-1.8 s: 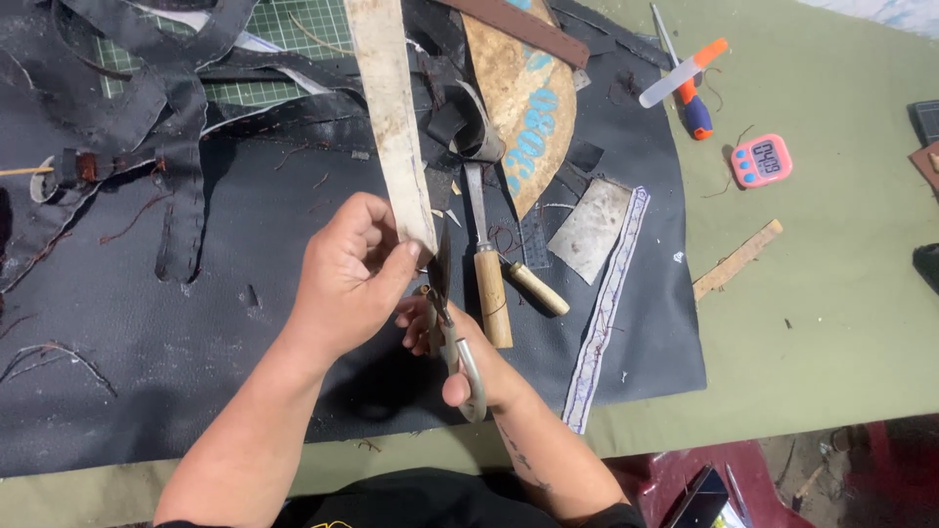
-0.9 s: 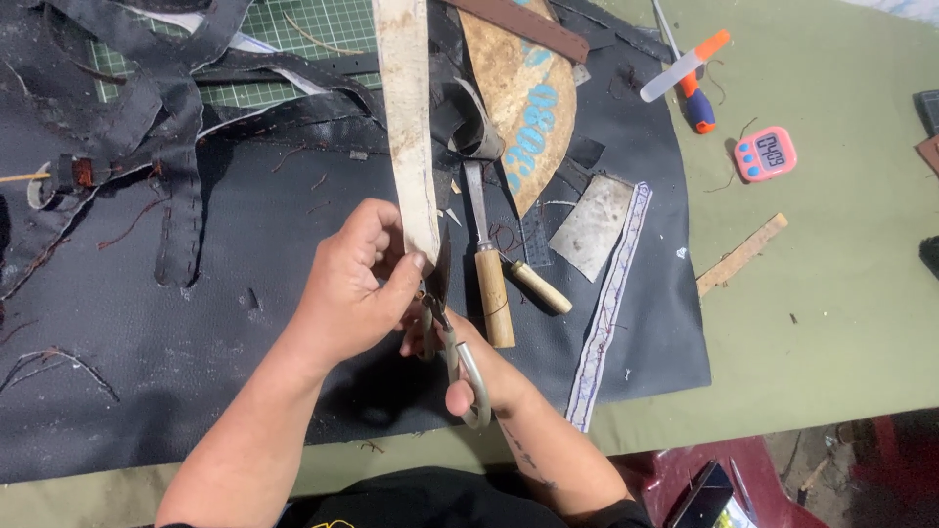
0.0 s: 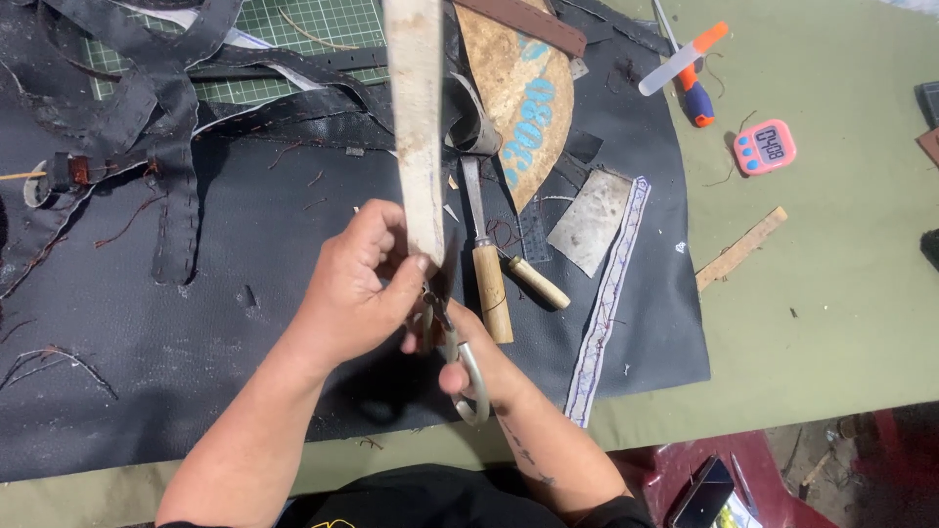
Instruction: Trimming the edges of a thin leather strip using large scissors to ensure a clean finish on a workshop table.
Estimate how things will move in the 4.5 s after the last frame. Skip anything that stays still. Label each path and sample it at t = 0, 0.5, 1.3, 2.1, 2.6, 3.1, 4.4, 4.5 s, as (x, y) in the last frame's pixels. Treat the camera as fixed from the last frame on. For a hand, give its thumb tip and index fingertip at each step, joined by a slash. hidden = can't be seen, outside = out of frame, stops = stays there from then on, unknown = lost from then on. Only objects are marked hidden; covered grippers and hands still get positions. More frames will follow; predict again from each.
off-white leather strip: (417, 120) (438, 125) (436, 130) (388, 139) (427, 148) (447, 154) (400, 154) (400, 154)
large metal scissors: (443, 317) (451, 319) (450, 323) (432, 326) (449, 331) (456, 334) (440, 343) (440, 344)
left hand: (419, 255)/(421, 237) (427, 261)/(431, 237) (426, 265)/(424, 248) (401, 238)/(406, 259) (424, 254)/(416, 280) (430, 256)/(424, 289) (402, 244)/(392, 283) (402, 244)/(393, 284)
right hand: (456, 400)/(401, 325) (408, 346)/(422, 345) (409, 333)/(421, 346) (393, 355)/(410, 331) (405, 402)/(404, 313) (449, 362)/(423, 344) (428, 422)/(388, 321) (424, 424)/(388, 314)

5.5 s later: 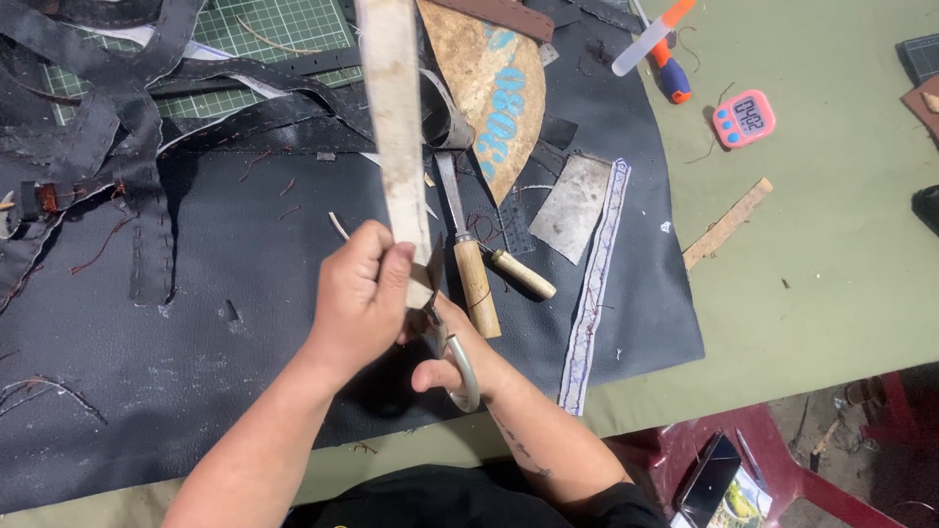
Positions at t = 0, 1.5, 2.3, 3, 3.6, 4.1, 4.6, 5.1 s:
off-white leather strip: (398, 144) (392, 146) (329, 186) (370, 206) (357, 203) (339, 201) (359, 214) (365, 226)
large metal scissors: (439, 326) (445, 322) (418, 346) (427, 349) (426, 349) (416, 340) (427, 346) (429, 350)
left hand: (398, 240)/(399, 273) (395, 258)/(400, 289) (341, 233)/(349, 281) (375, 250)/(372, 288) (370, 257)/(368, 294) (348, 243)/(357, 290) (372, 242)/(364, 291) (375, 254)/(370, 299)
right hand: (414, 389)/(389, 315) (434, 337)/(425, 359) (405, 394)/(381, 351) (435, 394)/(394, 350) (416, 371)/(392, 358) (399, 363)/(396, 364) (428, 395)/(387, 360) (433, 393)/(388, 357)

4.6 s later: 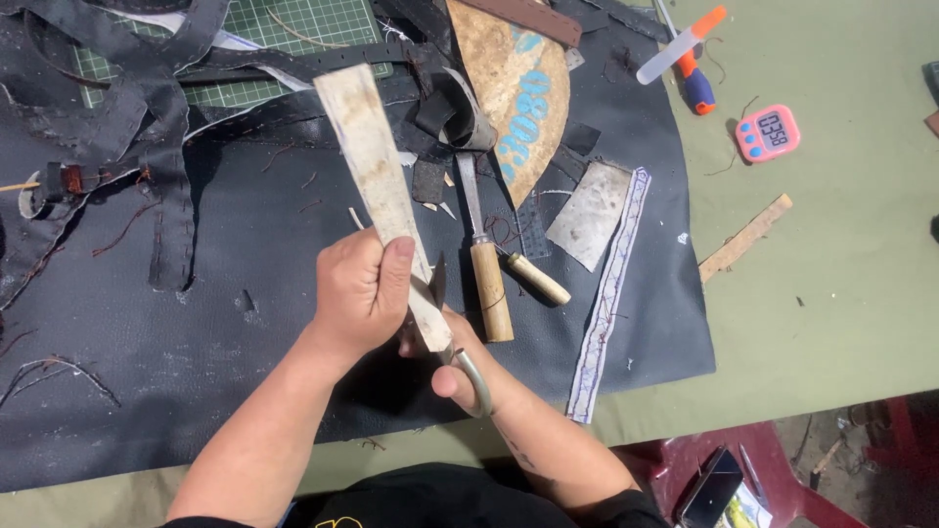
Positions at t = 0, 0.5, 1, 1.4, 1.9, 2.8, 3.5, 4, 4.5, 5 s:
off-white leather strip: (387, 205) (392, 217) (382, 218) (381, 220) (375, 213) (402, 226) (399, 226) (394, 224) (386, 214) (352, 236)
left hand: (400, 233)/(387, 282) (402, 245)/(393, 291) (397, 251)/(391, 295) (398, 256)/(387, 301) (384, 238)/(385, 288) (413, 242)/(390, 288) (407, 247)/(400, 294) (402, 249)/(398, 292) (392, 237)/(393, 281) (316, 211)/(332, 236)
right hand: (447, 390)/(405, 353) (453, 387)/(405, 350) (438, 378)/(413, 360) (394, 364)/(422, 374) (390, 357)/(403, 343) (439, 412)/(418, 349) (453, 382)/(422, 361) (438, 362)/(415, 364) (433, 347)/(413, 360) (398, 359)/(401, 348)

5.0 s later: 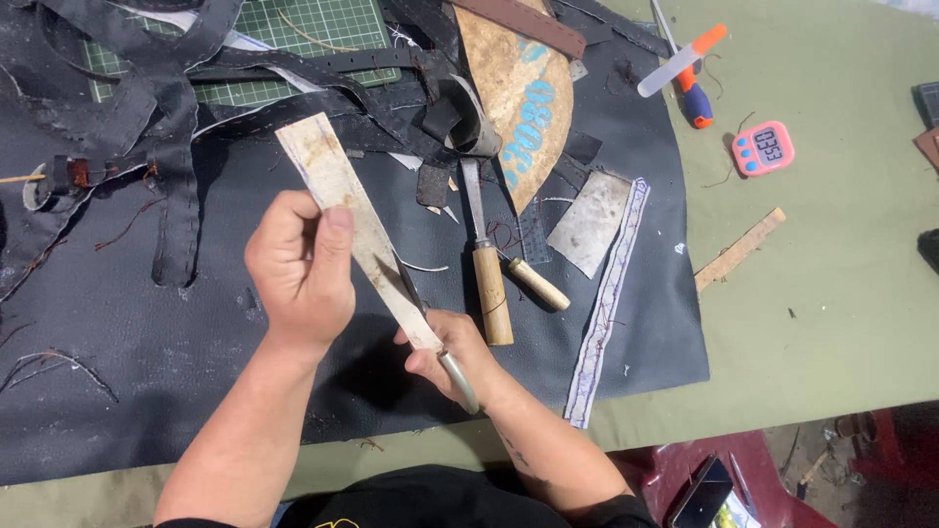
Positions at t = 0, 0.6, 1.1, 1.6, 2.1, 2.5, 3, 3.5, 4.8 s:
off-white leather strip: (362, 235) (358, 235) (378, 217) (398, 217) (428, 241) (429, 241) (426, 243) (424, 238) (375, 255)
large metal scissors: (434, 337) (430, 335) (440, 331) (446, 336) (461, 336) (461, 333) (463, 335) (462, 334) (435, 337)
left hand: (329, 209)/(342, 234) (341, 208)/(317, 182) (372, 224)/(377, 254) (401, 226)/(385, 266) (424, 242)/(400, 283) (428, 246)/(402, 284) (422, 249)/(405, 289) (422, 252)/(408, 292) (346, 201)/(348, 222)
right hand: (402, 357)/(405, 348) (405, 363)/(398, 338) (410, 356)/(406, 335) (424, 377)/(402, 338) (454, 395)/(412, 349) (469, 388)/(412, 352) (474, 365)/(412, 356) (459, 353)/(421, 359) (412, 363)/(407, 349)

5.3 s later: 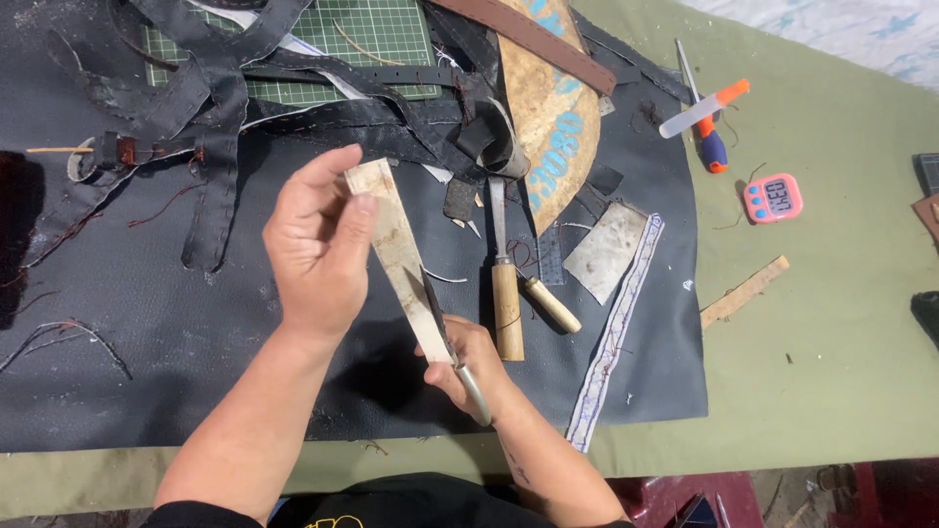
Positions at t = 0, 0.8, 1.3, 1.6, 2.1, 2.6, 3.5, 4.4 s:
off-white leather strip: (402, 261) (435, 249) (441, 256) (450, 277) (456, 278) (456, 279) (445, 270) (422, 271)
large metal scissors: (448, 346) (462, 338) (463, 338) (472, 340) (476, 342) (474, 344) (464, 339) (453, 342)
left hand: (360, 196)/(352, 152) (427, 227)/(431, 196) (432, 233)/(439, 193) (442, 253)/(446, 207) (447, 256)/(454, 211) (445, 259)/(456, 213) (431, 245)/(447, 212) (408, 217)/(411, 239)
right hand: (425, 370)/(419, 355) (450, 364)/(421, 339) (459, 391)/(421, 365) (466, 408)/(422, 365) (491, 382)/(429, 345) (482, 373)/(429, 359) (456, 353)/(428, 358) (438, 363)/(427, 354)

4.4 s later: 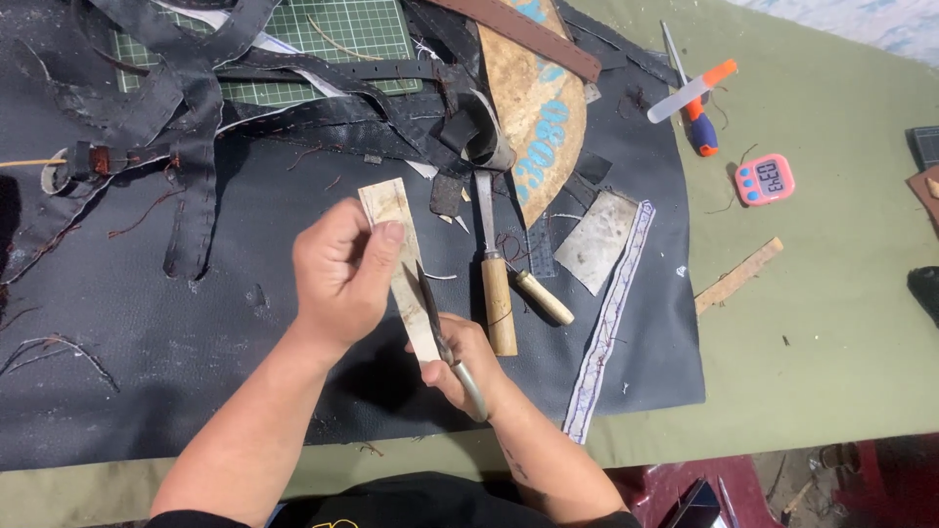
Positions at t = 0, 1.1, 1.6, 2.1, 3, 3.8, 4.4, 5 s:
off-white leather strip: (405, 274) (415, 274) (437, 289) (440, 289) (440, 296) (434, 292) (419, 303) (427, 308)
left hand: (387, 220)/(393, 242) (402, 228)/(398, 274) (432, 244)/(411, 285) (435, 245)/(411, 284) (435, 249)/(415, 289) (433, 248)/(411, 291) (410, 244)/(396, 287) (413, 241)/(406, 286)
right hand: (426, 367)/(417, 356) (435, 386)/(409, 344) (451, 409)/(420, 349) (447, 408)/(419, 345) (470, 367)/(420, 354) (428, 356)/(442, 359) (417, 369)/(433, 365) (442, 391)/(412, 355)

